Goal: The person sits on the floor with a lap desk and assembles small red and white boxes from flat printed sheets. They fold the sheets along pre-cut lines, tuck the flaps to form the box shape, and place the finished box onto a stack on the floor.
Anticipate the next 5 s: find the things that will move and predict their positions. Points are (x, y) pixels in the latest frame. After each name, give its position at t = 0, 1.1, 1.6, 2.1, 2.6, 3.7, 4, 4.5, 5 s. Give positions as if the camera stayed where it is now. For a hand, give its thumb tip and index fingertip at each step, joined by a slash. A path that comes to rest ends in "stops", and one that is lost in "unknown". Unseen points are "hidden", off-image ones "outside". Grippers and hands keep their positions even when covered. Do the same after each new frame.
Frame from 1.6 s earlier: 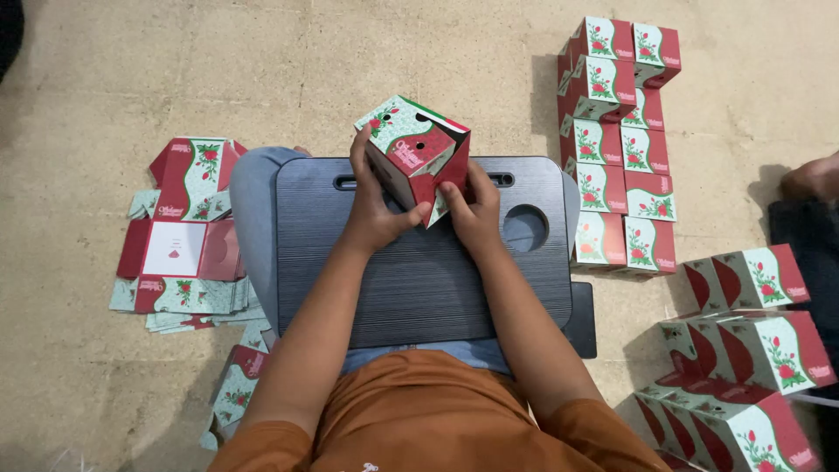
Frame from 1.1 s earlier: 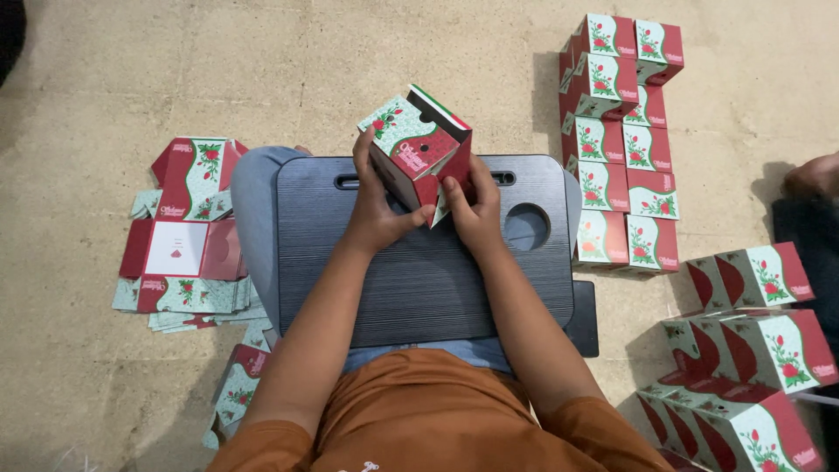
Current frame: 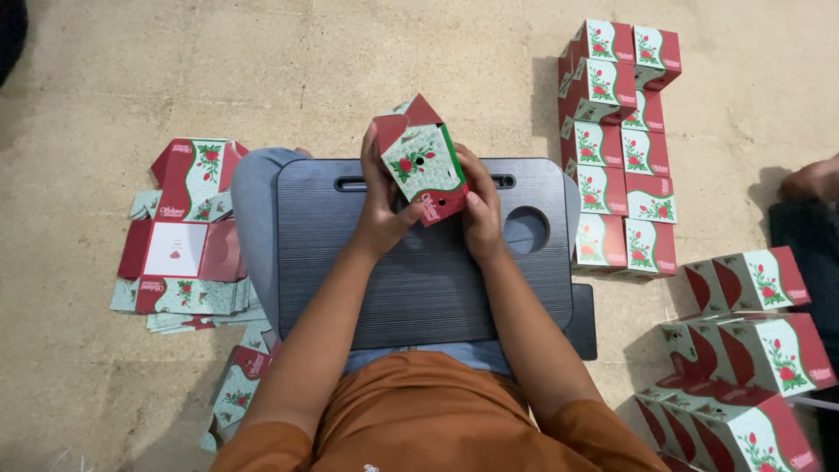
red and white floral box: (419, 160) (403, 149) (426, 148) (432, 130) (427, 137) (423, 125) (423, 122) (457, 113) (690, 100)
left hand: (431, 209)/(371, 126) (440, 195)/(387, 148) (455, 207)/(408, 173) (432, 178)/(364, 121) (405, 168)/(368, 112) (398, 159)/(370, 121) (411, 164)/(349, 123) (422, 165)/(407, 149) (450, 193)/(452, 184)
right hand: (470, 194)/(456, 151) (449, 195)/(444, 152) (456, 196)/(467, 140) (421, 197)/(469, 155) (443, 185)/(499, 132) (465, 165)/(475, 139) (429, 189)/(492, 131) (442, 172)/(490, 124) (663, 116)/(710, 120)

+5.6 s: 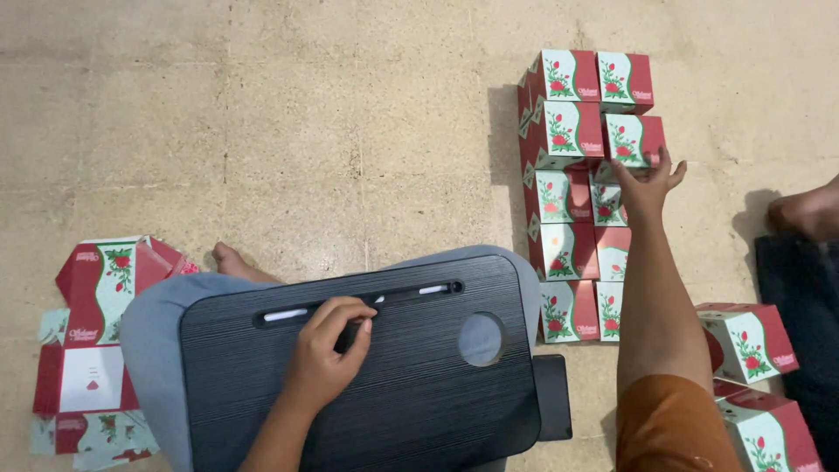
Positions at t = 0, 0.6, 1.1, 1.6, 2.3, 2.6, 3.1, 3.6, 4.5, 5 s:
printed die-cut box sheet: (96, 362) (96, 362) (96, 362) (96, 362) (96, 362) (96, 362) (96, 362) (96, 362) (87, 354) (78, 359)
left hand: (367, 322)/(375, 314) (359, 318)/(368, 312) (361, 316)/(371, 308) (361, 319)/(371, 315) (332, 317)/(338, 311) (248, 331)/(256, 316) (140, 385)/(87, 384) (102, 402)/(36, 407) (73, 427)/(86, 448) (71, 418)/(67, 451)
right hand: (615, 160)/(658, 144) (625, 159)/(643, 155) (596, 178)/(619, 163) (414, 324)/(410, 287) (398, 293)/(412, 287) (401, 289)/(416, 295) (405, 277)/(414, 284) (410, 274)/(419, 282) stops

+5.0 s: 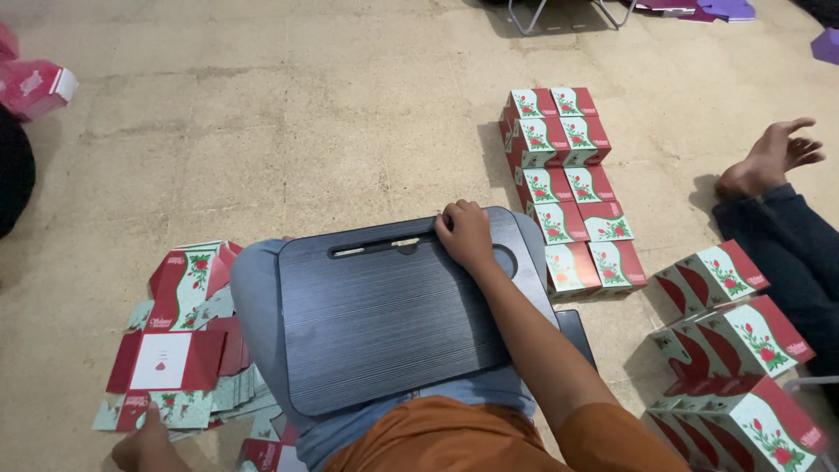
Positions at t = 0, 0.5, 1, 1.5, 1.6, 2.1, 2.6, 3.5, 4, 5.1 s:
printed die-cut box sheet: (165, 346) (147, 345) (146, 310) (161, 253) (164, 249) (157, 266) (134, 274) (388, 262) (402, 261) (397, 250)
left hand: (154, 399)/(145, 435) (87, 411)/(84, 416) (86, 362)/(88, 364) (143, 279)/(132, 277) (152, 265)/(142, 261) (99, 310)/(91, 312) (83, 284)/(76, 283) (424, 295)/(420, 280) (424, 297)/(428, 285) (419, 258)/(419, 233)
right hand: (438, 216)/(447, 226) (438, 217)/(446, 225) (439, 217)/(449, 226) (439, 217)/(450, 223) (440, 216)/(450, 223) (440, 215)/(450, 222) (440, 214)/(450, 220) (451, 208)/(455, 216) (458, 212)/(441, 228) (424, 227)/(431, 224)

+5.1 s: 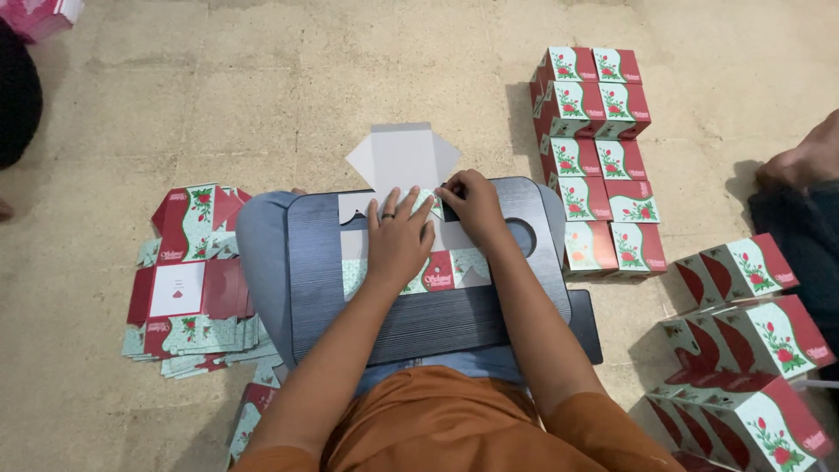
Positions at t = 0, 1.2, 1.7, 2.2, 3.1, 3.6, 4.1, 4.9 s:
printed die-cut box sheet: (408, 214) (408, 217) (410, 224) (400, 222) (400, 224) (395, 228) (405, 208) (385, 270)
left hand: (430, 225)/(432, 199) (433, 226)/(432, 201) (454, 265)/(441, 251) (403, 278)/(401, 261) (424, 293)/(423, 271) (463, 308)/(441, 278) (441, 258)/(442, 253) (476, 267)/(472, 252)
right hand: (437, 193)/(446, 190) (458, 214)/(460, 209) (457, 266)/(471, 253) (465, 246)/(477, 235) (475, 213)/(461, 217) (480, 213)/(468, 219) (465, 220)/(471, 192) (466, 220)/(469, 196)

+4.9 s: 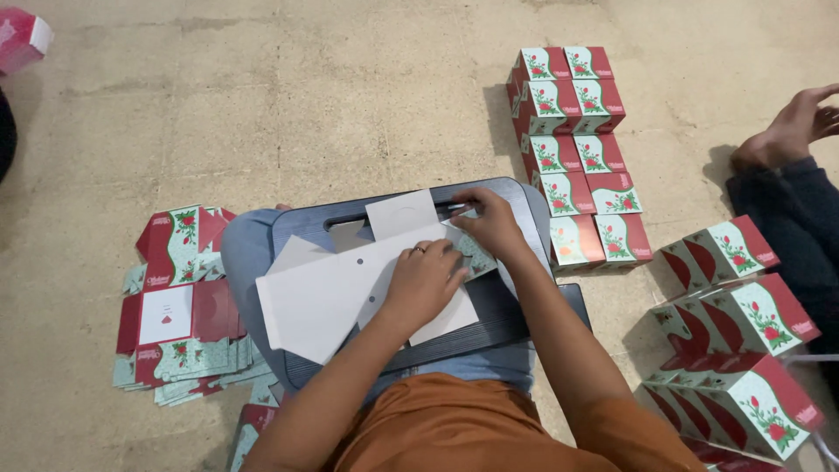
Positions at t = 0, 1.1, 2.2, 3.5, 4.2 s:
printed die-cut box sheet: (375, 279) (378, 272) (381, 263) (364, 273) (365, 272)
left hand: (465, 269)/(460, 255) (470, 266)/(454, 224) (421, 212)/(398, 188) (411, 249)/(407, 228) (413, 249)/(407, 227)
right hand: (452, 224)/(453, 200) (461, 217)/(459, 220) (451, 225)/(456, 224) (449, 229)/(435, 221) (452, 228)/(440, 222)

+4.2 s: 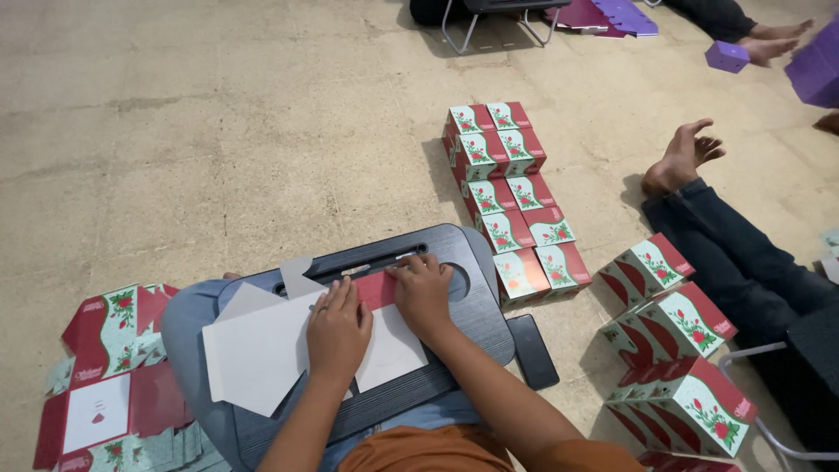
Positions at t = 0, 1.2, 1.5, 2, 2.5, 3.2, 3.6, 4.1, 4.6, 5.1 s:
printed die-cut box sheet: (317, 333) (334, 311) (328, 308) (328, 307) (331, 306) (329, 307) (337, 301) (364, 271) (364, 271) (356, 276)
left hand: (363, 304)/(355, 283) (377, 282)/(363, 261) (356, 269)/(362, 259) (379, 301)/(377, 276) (377, 321)/(376, 281) (378, 317)/(377, 279) (388, 312)/(383, 276) (410, 355)/(412, 308) (366, 305)/(373, 287) (354, 296)/(352, 277)
right hand: (400, 278)/(388, 273) (419, 341)/(399, 333) (399, 302)/(388, 265) (402, 290)/(419, 272) (387, 310)/(414, 279) (407, 290)/(433, 258) (424, 277)/(438, 241) (445, 251)/(466, 220) (446, 254)/(464, 223) (439, 252)/(468, 226)

